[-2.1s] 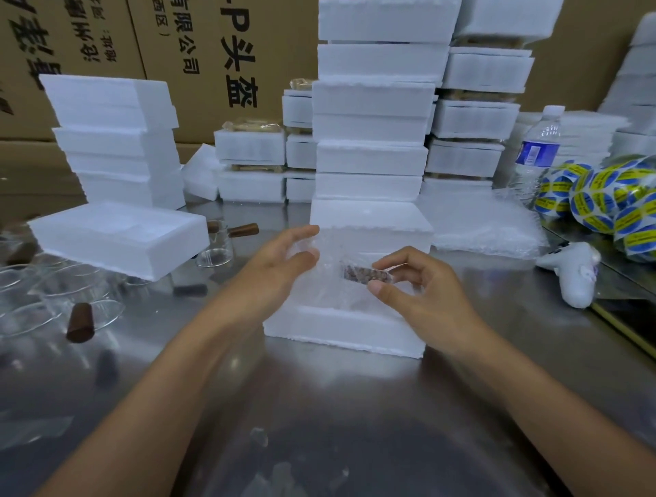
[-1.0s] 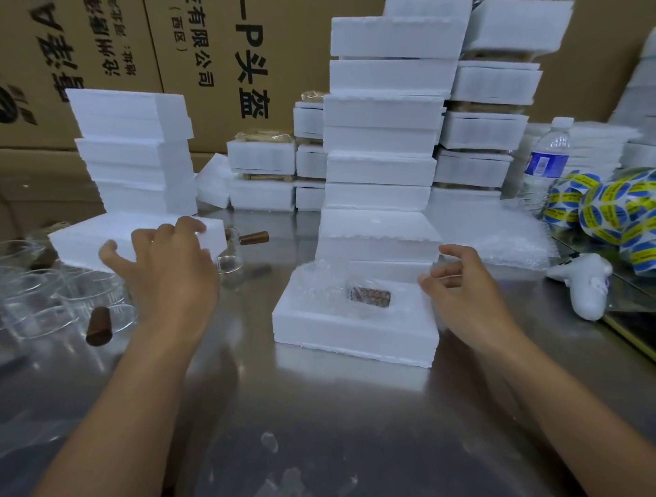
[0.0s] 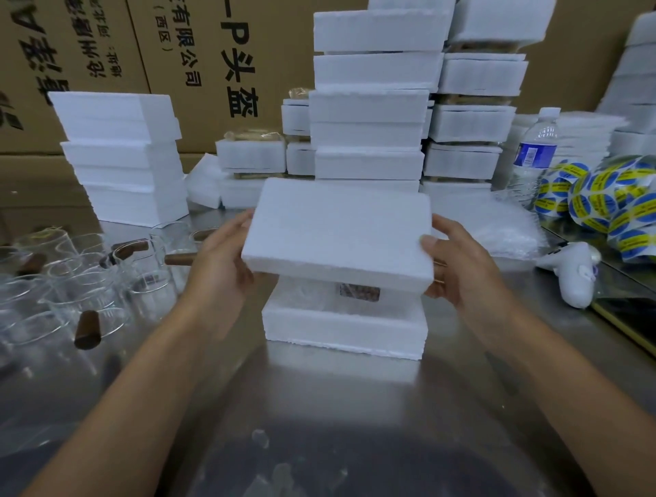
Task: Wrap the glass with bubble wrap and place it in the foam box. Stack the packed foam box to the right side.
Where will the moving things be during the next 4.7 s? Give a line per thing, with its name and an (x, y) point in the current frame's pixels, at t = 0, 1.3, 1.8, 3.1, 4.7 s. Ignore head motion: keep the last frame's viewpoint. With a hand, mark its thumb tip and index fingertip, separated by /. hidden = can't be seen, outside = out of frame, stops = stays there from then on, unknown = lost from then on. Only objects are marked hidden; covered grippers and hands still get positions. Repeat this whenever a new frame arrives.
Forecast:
white foam box lid: (340, 234) (347, 275) (347, 271) (377, 197) (480, 188)
white foam box base: (344, 324) (345, 329) (343, 324) (353, 249) hidden
left hand: (259, 226)/(274, 212) (277, 252)/(299, 243) (274, 251)/(290, 255) (231, 228)/(263, 222) unknown
right hand: (421, 241)/(410, 215) (404, 265)/(397, 277) (403, 261)/(389, 274) (445, 196)/(419, 208) unknown

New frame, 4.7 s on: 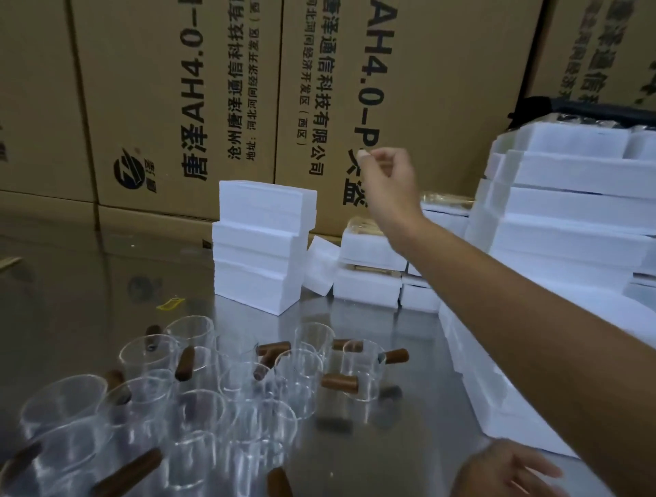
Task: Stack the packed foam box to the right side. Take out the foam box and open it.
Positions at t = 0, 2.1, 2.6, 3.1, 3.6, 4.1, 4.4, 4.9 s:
white foam box lid: (268, 195) hidden hidden hidden (640, 455) (608, 494) (548, 445) (280, 292)
white foam box base: (265, 218) hidden hidden hidden (540, 465) (505, 490) (507, 489) (503, 467)

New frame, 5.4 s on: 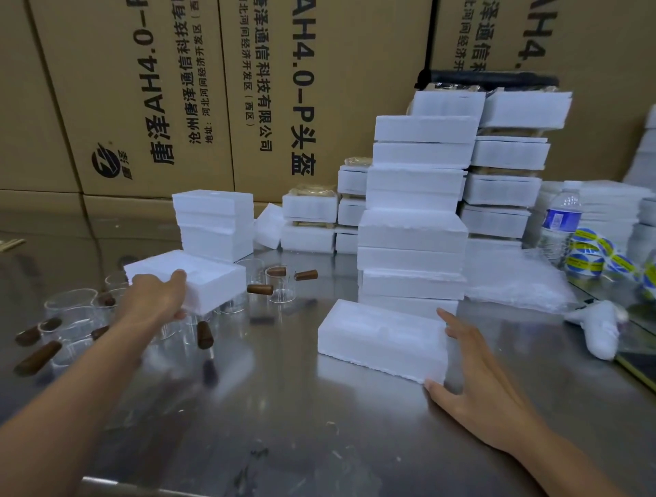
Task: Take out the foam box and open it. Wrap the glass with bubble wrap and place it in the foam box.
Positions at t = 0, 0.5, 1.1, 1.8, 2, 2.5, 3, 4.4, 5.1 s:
white foam box base: (383, 339) (381, 338) (366, 334) stops
glass cup with wooden handle: (281, 284) (281, 284) (281, 284) (289, 281) (293, 251) (370, 260) (351, 265) (348, 266) (312, 242)
bubble wrap sheet: hidden hidden hidden hidden hidden hidden hidden (498, 269) (410, 317)
left hand: (175, 270)/(173, 299) (334, 307)/(340, 300) (310, 290)/(317, 291) (297, 290)/(302, 289) (292, 288)/(295, 285) (361, 237)/(360, 235) (343, 258)/(354, 255) (337, 262)/(349, 258) (299, 237)/(316, 237)
right hand: (422, 382)/(440, 309) (413, 377)/(415, 325) (311, 257)/(305, 237) (307, 280)/(311, 281) (311, 255)/(311, 262) (401, 262)/(387, 267) (466, 250)/(464, 247) (511, 237)/(510, 243) (345, 332)/(344, 320)

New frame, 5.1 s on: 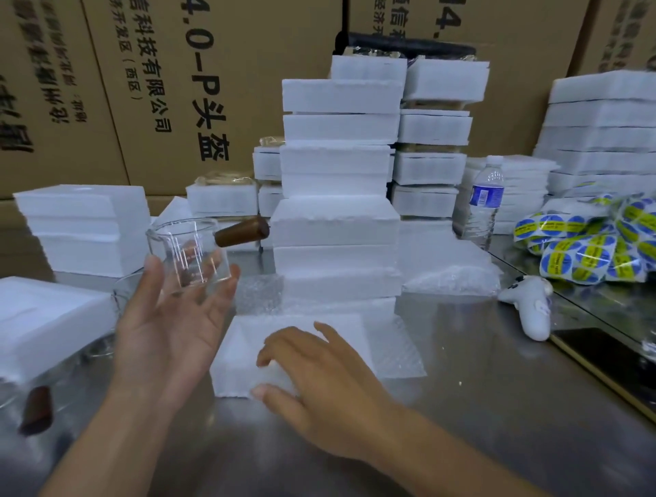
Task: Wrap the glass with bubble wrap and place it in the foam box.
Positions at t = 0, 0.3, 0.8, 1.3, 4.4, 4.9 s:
glass cup with wooden handle: (190, 253) (242, 273) (343, 288) (409, 239) hidden (326, 323)
bubble wrap sheet: (343, 328) (312, 349) (312, 349) (336, 328) (389, 321) (385, 359)
left hand: (160, 251)/(200, 244) (240, 265)/(243, 247) (368, 296)/(336, 248) (373, 321)/(349, 313) (293, 303)/(296, 308) (297, 301)/(318, 328)
right hand: (253, 374)/(254, 352) (355, 307)/(366, 270) (365, 304)/(353, 291) (420, 268)/(417, 252) unknown

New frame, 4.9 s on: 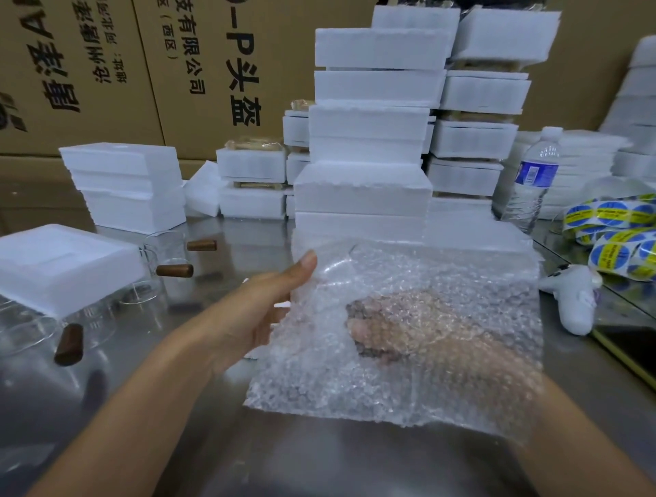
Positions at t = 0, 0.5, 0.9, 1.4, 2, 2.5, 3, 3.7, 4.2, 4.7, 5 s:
glass cup with wooden handle: (338, 287) (318, 259) (278, 244) (327, 269) (356, 307) (343, 305) (352, 308) (358, 317) (331, 299) (290, 268) (256, 262)
bubble wrap sheet: (400, 333) (370, 284) (320, 228) (359, 247) (383, 271) (361, 277) (365, 291) (365, 314) (339, 295) (295, 267) (264, 262)
left hand: (310, 262)/(331, 294) (290, 247)/(329, 243) (249, 232)/(289, 216) (326, 273)/(326, 237) (378, 323)/(368, 267) (368, 323)/(367, 274) (378, 333)/(372, 261) (383, 354)/(382, 264) (348, 318)/(336, 286) (293, 283)/(288, 218) (245, 267)/(227, 211)

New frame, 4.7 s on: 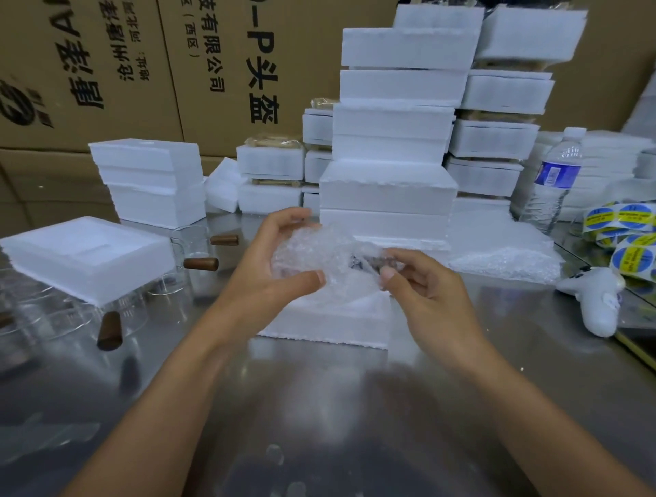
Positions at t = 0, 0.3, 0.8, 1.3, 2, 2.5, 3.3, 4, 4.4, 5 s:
white foam box lid: (90, 256) (90, 256) (90, 256) (90, 256) (90, 256) (90, 256) (211, 177) (336, 254) (339, 270) (339, 274)
white foam box base: (328, 320) (328, 320) (328, 320) (328, 320) (328, 320) (328, 320) (328, 320) (328, 320) (328, 320) (325, 334)
glass cup with wooden handle: (323, 262) (289, 256) (295, 271) (298, 280) (304, 284) (299, 284) (299, 284) hidden hidden hidden
bubble wrap sheet: (328, 261) (296, 256) (299, 269) (302, 279) (308, 283) (304, 282) (304, 282) hidden hidden hidden
left hand: (324, 277)/(320, 214) (276, 260)/(259, 207) (289, 264)/(288, 230) (281, 271)/(288, 248) (278, 258)/(293, 262) (241, 235)/(235, 203) (197, 158)/(212, 125) (241, 232)/(255, 208) (263, 253)/(273, 231) (262, 247)/(278, 230)
right hand: (375, 265)/(373, 251) (340, 248)/(339, 237) (336, 277)/(334, 274) (339, 285)/(333, 280) (347, 278)/(348, 280) (370, 268)/(380, 248) (391, 255)/(396, 240) (413, 243)/(406, 232) (397, 252)/(387, 251) (396, 255)/(385, 258)

